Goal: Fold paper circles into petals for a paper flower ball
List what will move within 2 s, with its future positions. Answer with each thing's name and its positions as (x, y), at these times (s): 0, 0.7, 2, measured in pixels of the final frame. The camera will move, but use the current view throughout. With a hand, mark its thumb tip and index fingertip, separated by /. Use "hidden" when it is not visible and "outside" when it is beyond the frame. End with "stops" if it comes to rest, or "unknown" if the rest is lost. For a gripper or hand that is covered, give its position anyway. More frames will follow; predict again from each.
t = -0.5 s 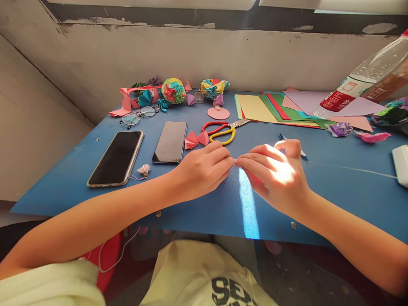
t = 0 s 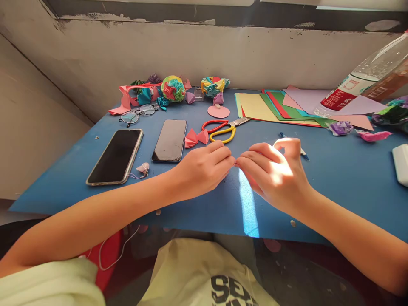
small pink folded paper petal: (235, 162) (229, 168) (222, 153)
left hand: (231, 165)/(231, 167) (229, 162)/(229, 161) (228, 159)/(224, 164)

